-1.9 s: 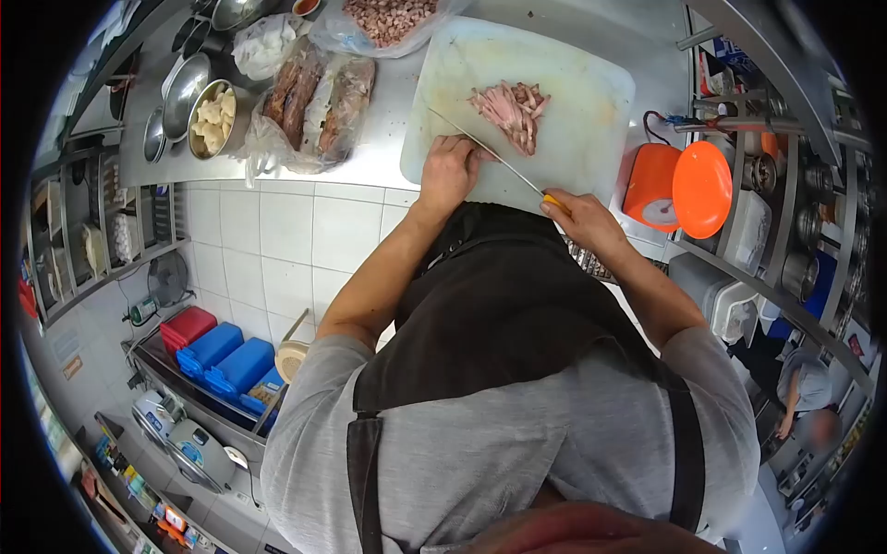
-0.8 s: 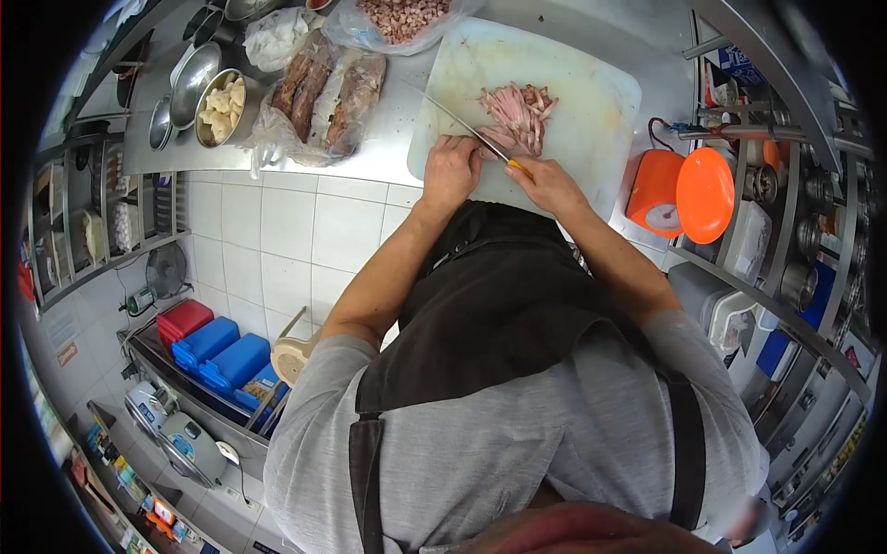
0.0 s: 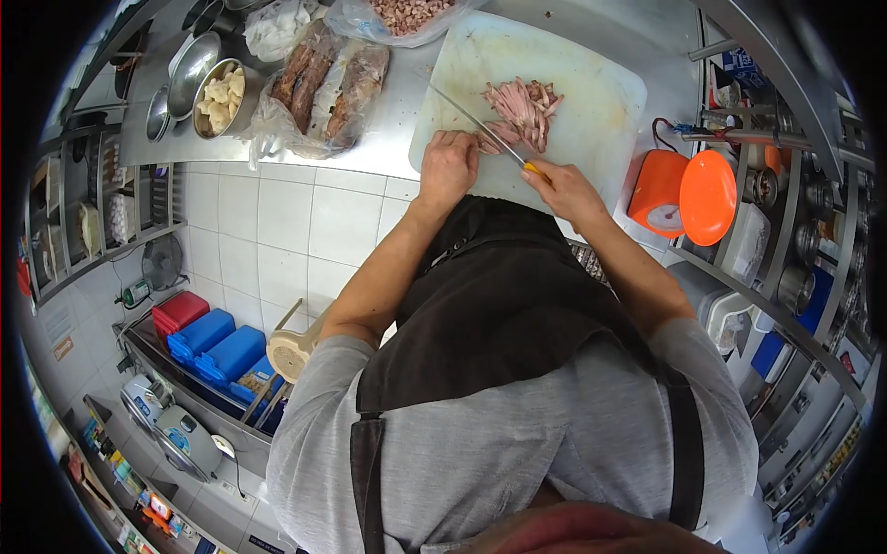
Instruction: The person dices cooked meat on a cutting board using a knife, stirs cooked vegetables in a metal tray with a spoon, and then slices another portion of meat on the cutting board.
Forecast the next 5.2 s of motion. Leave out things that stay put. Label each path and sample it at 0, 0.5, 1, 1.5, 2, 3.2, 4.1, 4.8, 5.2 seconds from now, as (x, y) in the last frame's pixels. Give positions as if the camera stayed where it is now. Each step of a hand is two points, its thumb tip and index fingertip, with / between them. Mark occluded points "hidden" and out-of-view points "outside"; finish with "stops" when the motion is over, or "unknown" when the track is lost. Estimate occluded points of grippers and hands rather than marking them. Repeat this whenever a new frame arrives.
yellow-handled kitchen knife: (498, 140) (479, 138) (544, 117) (543, 128) (575, 133) (578, 142) hidden (573, 173) (577, 159)
bunch of sliced meat strips: (524, 111) (524, 111) (522, 114) (514, 122) (517, 127) (517, 117) (530, 126) (528, 129) (519, 120)
left hand: (474, 148)/(474, 143) (476, 152)/(477, 145) (486, 135)/(493, 125) (485, 142)/(494, 126) (495, 112)/(491, 106) (518, 139)/(536, 109) (530, 138)/(545, 116) stops
right hand: (525, 172)/(530, 172) (510, 173)/(514, 173) (565, 169)/(566, 161) (564, 184)/(571, 169) (583, 194)/(588, 180) (569, 185)/(579, 186) unknown

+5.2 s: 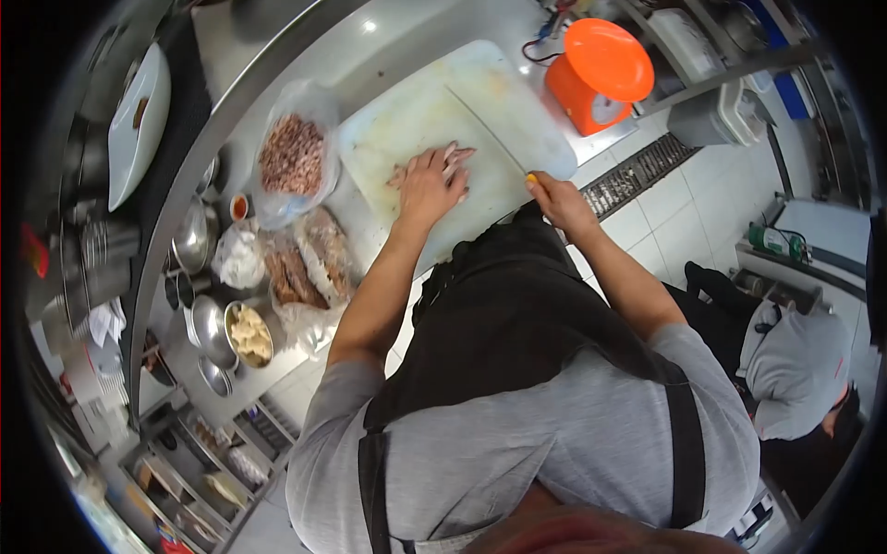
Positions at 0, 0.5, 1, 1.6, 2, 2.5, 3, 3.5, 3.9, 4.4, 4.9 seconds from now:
yellow-handled kitchen knife: (502, 147) (458, 135) (454, 138) (484, 130) (504, 141) stops
left hand: (458, 174)/(448, 149) (456, 161)/(453, 154) (458, 161)/(455, 153) (457, 167)/(454, 163) (464, 143)/(455, 124) (619, 247)/(620, 235) (615, 282)/(610, 270) (637, 284)/(633, 275) (613, 278)/(609, 272) (623, 273)/(619, 269) (697, 280)/(692, 275)
right hand: (527, 186)/(531, 180) (485, 165)/(489, 164) (481, 170)/(483, 172) (512, 169)/(508, 153) (585, 217)/(588, 211) (649, 358)/(646, 355) (669, 413)/(667, 407) (657, 401)/(655, 396) (666, 406)/(663, 400) (671, 398)/(667, 395) (674, 400)/(670, 397)

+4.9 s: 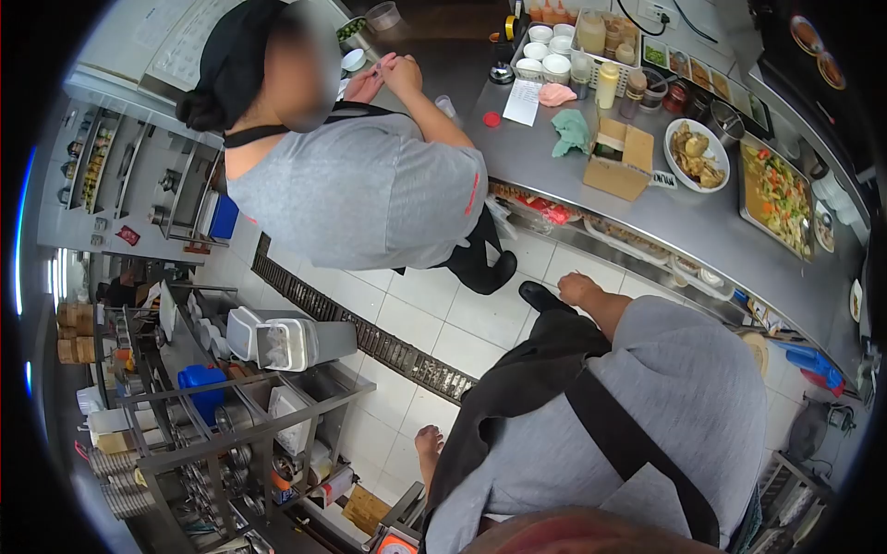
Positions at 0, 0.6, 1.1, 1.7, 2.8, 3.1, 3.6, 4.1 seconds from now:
left hand: (434, 426)/(435, 424) (455, 407)/(455, 407) (475, 423)/(474, 422) unknown
right hand: (563, 293)/(564, 292) (541, 228)/(543, 230) (537, 241)/(535, 245) (542, 293)/(537, 294) (485, 429)/(482, 423) (457, 544)/(454, 541) outside outside

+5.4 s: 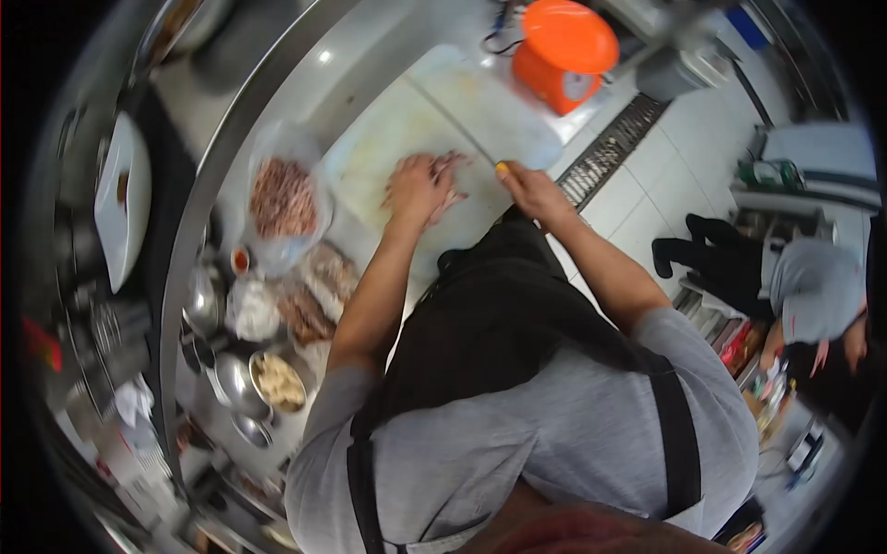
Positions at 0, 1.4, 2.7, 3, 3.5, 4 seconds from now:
yellow-handled kitchen knife: (471, 140) (450, 157) (438, 171) (421, 160) (432, 150) (457, 167)
left hand: (446, 172)/(435, 164) (439, 176)/(435, 167) (434, 179)/(426, 172) (433, 179)/(428, 169) (451, 202)/(420, 167) (438, 186)/(415, 166)
right hand: (500, 175)/(501, 167) (484, 185)/(490, 186) (479, 192)/(486, 193) (460, 185)/(464, 179) (468, 176)/(473, 171) (497, 198)/(503, 196)

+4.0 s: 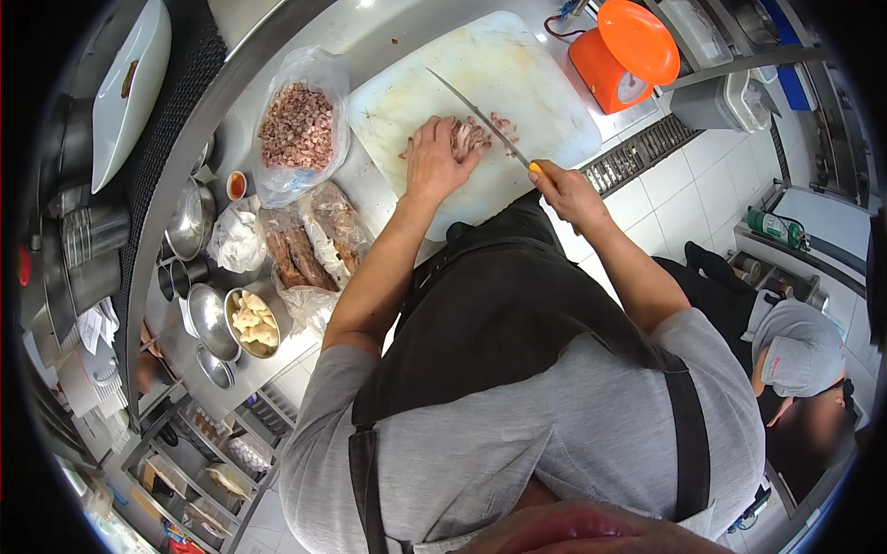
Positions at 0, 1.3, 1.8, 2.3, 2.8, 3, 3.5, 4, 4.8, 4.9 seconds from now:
yellow-handled kitchen knife: (499, 133) (491, 146) (479, 132) (456, 126) (487, 147) (455, 129) (486, 112) (492, 124) (502, 108) (503, 108)
bunch of sliced meat strips: (462, 138) (454, 145) (454, 149) (452, 150) (452, 151) (454, 151) (458, 155) (440, 150) stops
small pile of diced meat: (503, 127) (503, 127) (503, 127) (503, 127) (503, 127) (503, 127) (501, 115) (519, 113) stops
left hand: (472, 148)/(452, 122) (460, 139)/(455, 127) (457, 140)/(450, 129) (458, 138)/(452, 130) (456, 141)/(450, 133) (455, 140)/(450, 132) (433, 136)/(428, 123) (488, 156)/(483, 152) (495, 148)/(497, 143) (495, 146)/(497, 143)
right hand: (534, 175)/(536, 175) (531, 179)/(535, 180) (517, 166)/(520, 163) (489, 156)/(495, 155) (527, 175)/(528, 177) (495, 159)/(499, 159) (521, 151)/(522, 146) (524, 164)/(528, 159) (533, 154)/(535, 150) (533, 151)/(535, 147)

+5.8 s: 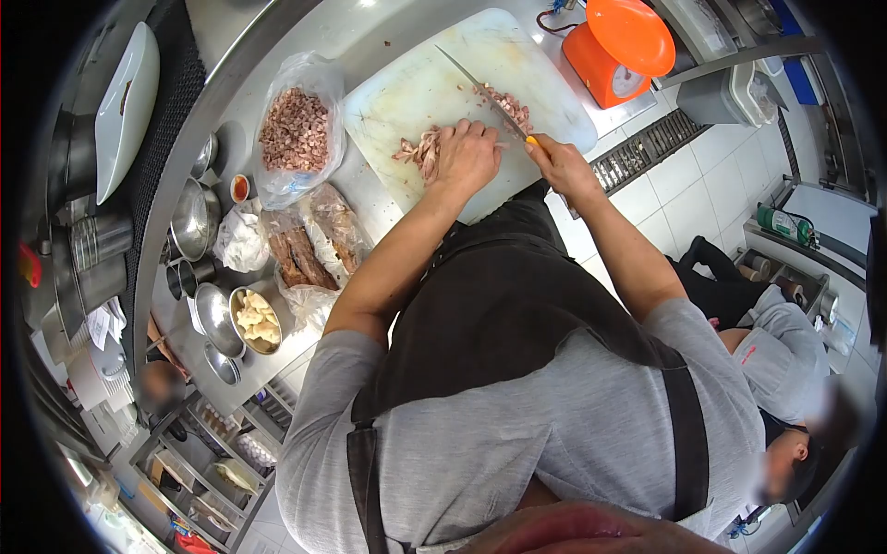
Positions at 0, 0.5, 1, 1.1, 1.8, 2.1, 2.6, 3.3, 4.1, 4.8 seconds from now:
yellow-handled kitchen knife: (499, 107) (491, 110) (489, 103) (486, 103) (476, 106) (471, 118) (462, 115) (466, 115) (465, 127) (475, 152)
left hand: (495, 148)/(493, 141) (489, 141)/(488, 135) (491, 143)/(491, 136) (487, 143)/(486, 136) (479, 148)/(479, 143) (456, 147)/(456, 141) (411, 158)/(409, 153) (402, 140)/(393, 136) (459, 176)/(424, 132) (435, 147)/(433, 135)
right hand: (529, 147)/(533, 143) (517, 148)/(521, 144) (520, 143)/(523, 144) (519, 147)/(521, 149) (509, 150)/(513, 151) (502, 156)/(508, 156) (494, 155)/(496, 152) (495, 153)/(500, 150) (496, 164)/(501, 164) (515, 182)/(522, 184)

